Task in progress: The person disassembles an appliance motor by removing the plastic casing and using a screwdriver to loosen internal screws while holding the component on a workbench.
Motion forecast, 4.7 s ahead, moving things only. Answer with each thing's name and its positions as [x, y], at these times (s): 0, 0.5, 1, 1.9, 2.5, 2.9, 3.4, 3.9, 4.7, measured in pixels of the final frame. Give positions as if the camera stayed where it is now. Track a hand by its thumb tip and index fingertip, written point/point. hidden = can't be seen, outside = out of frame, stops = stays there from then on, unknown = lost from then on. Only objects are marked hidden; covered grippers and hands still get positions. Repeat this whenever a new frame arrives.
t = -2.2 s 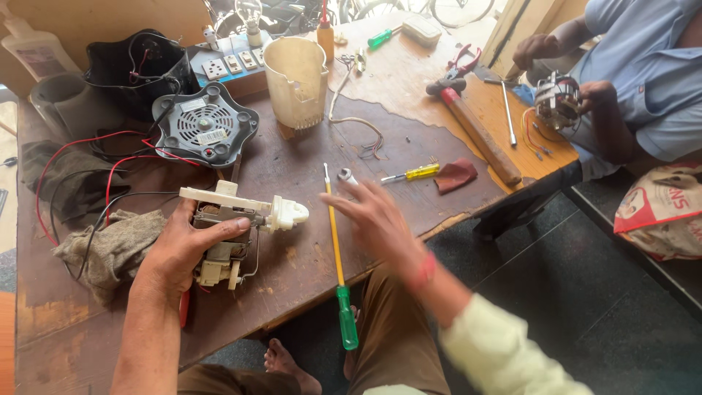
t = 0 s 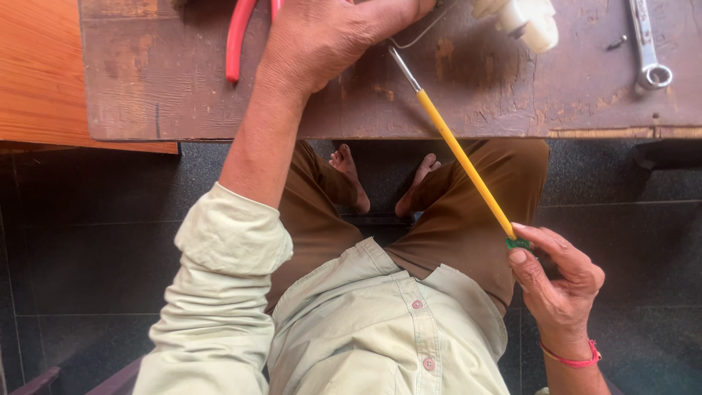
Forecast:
fan motor with cream plastic housing: [461, 5] [469, 4] [476, 2] outside outside outside outside outside outside
long yellow screwdriver with green handle: [477, 181] [480, 182] [481, 180] [502, 193] [504, 188] [548, 175] [524, 181] [516, 168] [552, 161]
right hand: [510, 253]/[520, 229] [510, 252]/[521, 229] [509, 252]/[518, 228] [532, 277]/[549, 240] [523, 248]/[519, 227] [577, 211]/[589, 192] [531, 208]/[535, 187] [523, 189]/[517, 191] [539, 165]/[561, 165]

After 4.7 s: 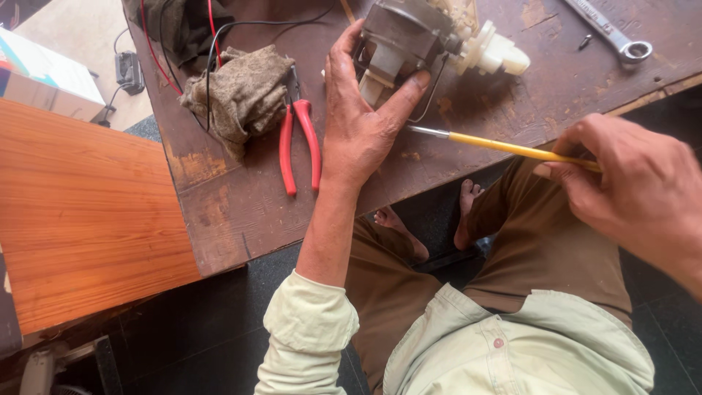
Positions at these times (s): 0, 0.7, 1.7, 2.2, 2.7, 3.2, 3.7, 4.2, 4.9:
fan motor with cream plastic housing: [408, 38] [404, 33] [398, 49] [391, 60] [386, 78] [396, 67] hidden hidden [405, 57]
long yellow screwdriver with green handle: [559, 158] [571, 166] [588, 220] [545, 226] [514, 217] [514, 210] [515, 206] [522, 201] [529, 192]
left hand: [424, 81]/[362, 22] [426, 78]/[356, 16] [413, 89]/[361, 27] [397, 84]/[372, 55] [396, 84]/[380, 68] [401, 80]/[372, 58] unknown
right hand: [548, 167]/[568, 159] [529, 167]/[538, 150] [596, 248]/[568, 233] [606, 337]/[585, 286] [577, 285]/[564, 244] [565, 272]/[555, 232] [605, 251]/[566, 238] [576, 260]/[579, 222] [579, 228]/[567, 222]

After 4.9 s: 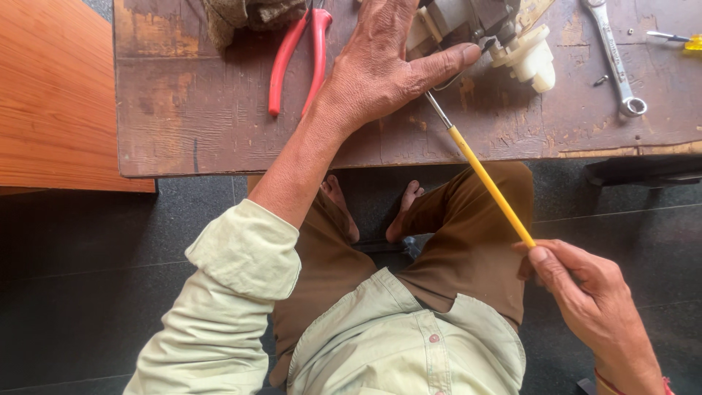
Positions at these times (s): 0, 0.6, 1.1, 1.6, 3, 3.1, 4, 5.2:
fan motor with cream plastic housing: [474, 18] [468, 5] [465, 3] outside outside outside outside outside
long yellow screwdriver with green handle: [505, 206] [504, 198] [502, 210] [512, 197] [541, 120] stops
left hand: [466, 62]/outside [463, 60]/outside [463, 52]/outside [467, 52]/outside [446, 41]/outside [449, 43]/outside [461, 40]/outside [454, 39]/outside
right hand: [531, 252]/[519, 243] [532, 234]/[517, 226] [519, 226]/[512, 209] [523, 201]/[528, 186] [553, 119]/[543, 95] [547, 119]/[541, 96] [536, 100]/[525, 81] [439, 94]/[409, 79]

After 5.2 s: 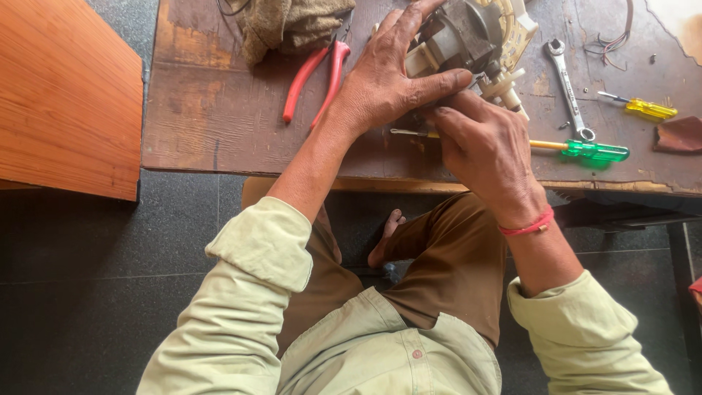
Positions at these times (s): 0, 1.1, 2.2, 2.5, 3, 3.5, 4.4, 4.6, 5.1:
fan motor with cream plastic housing: [466, 38] [499, 51] [513, 40] [476, 64] [487, 96] [443, 77] [475, 66] [480, 52] [477, 54]
left hand: [461, 87]/outside [466, 107]/outside [521, 133]/[463, 11] [512, 143]/[427, 40] [527, 172]/[503, 92] [499, 166]/[392, 61] [501, 159]/[421, 31] [459, 98]/[420, 27] [462, 76]/[424, 19]
right hand: [447, 128]/[425, 112] [520, 127]/[562, 104] [605, 135]/outside [597, 141]/outside [652, 149]/outside [606, 162]/[586, 122] [539, 199]/[588, 146] [508, 148]/[536, 109] [518, 126]/[543, 98]

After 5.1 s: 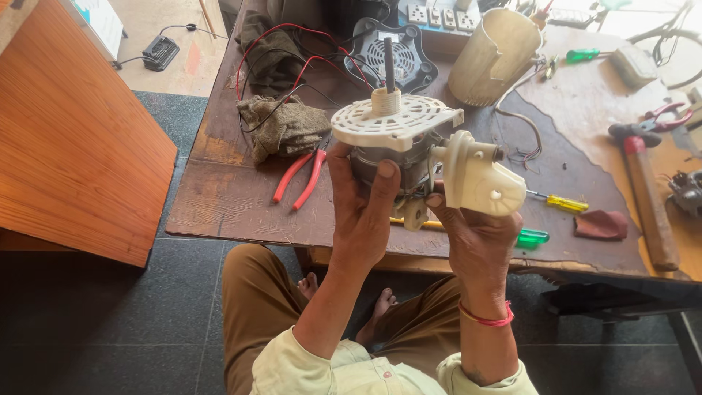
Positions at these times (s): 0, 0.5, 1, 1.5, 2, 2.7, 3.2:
fan motor with cream plastic housing: [397, 154] [396, 162] [389, 162] [389, 170] [392, 171] [389, 163] [381, 167]
left hand: [385, 167]/[362, 134] [383, 168]/[368, 139] [357, 152]/[368, 143] [354, 153]/[379, 153] [356, 151]/[385, 149] [349, 154]/[367, 156] [343, 157]/[361, 157]
right hand: [434, 198]/[448, 179] [435, 197]/[452, 174] [421, 198]/[427, 184] [411, 201]/[416, 189] [426, 198]/[424, 190] [423, 215]/[429, 201] [389, 225]/[391, 215]

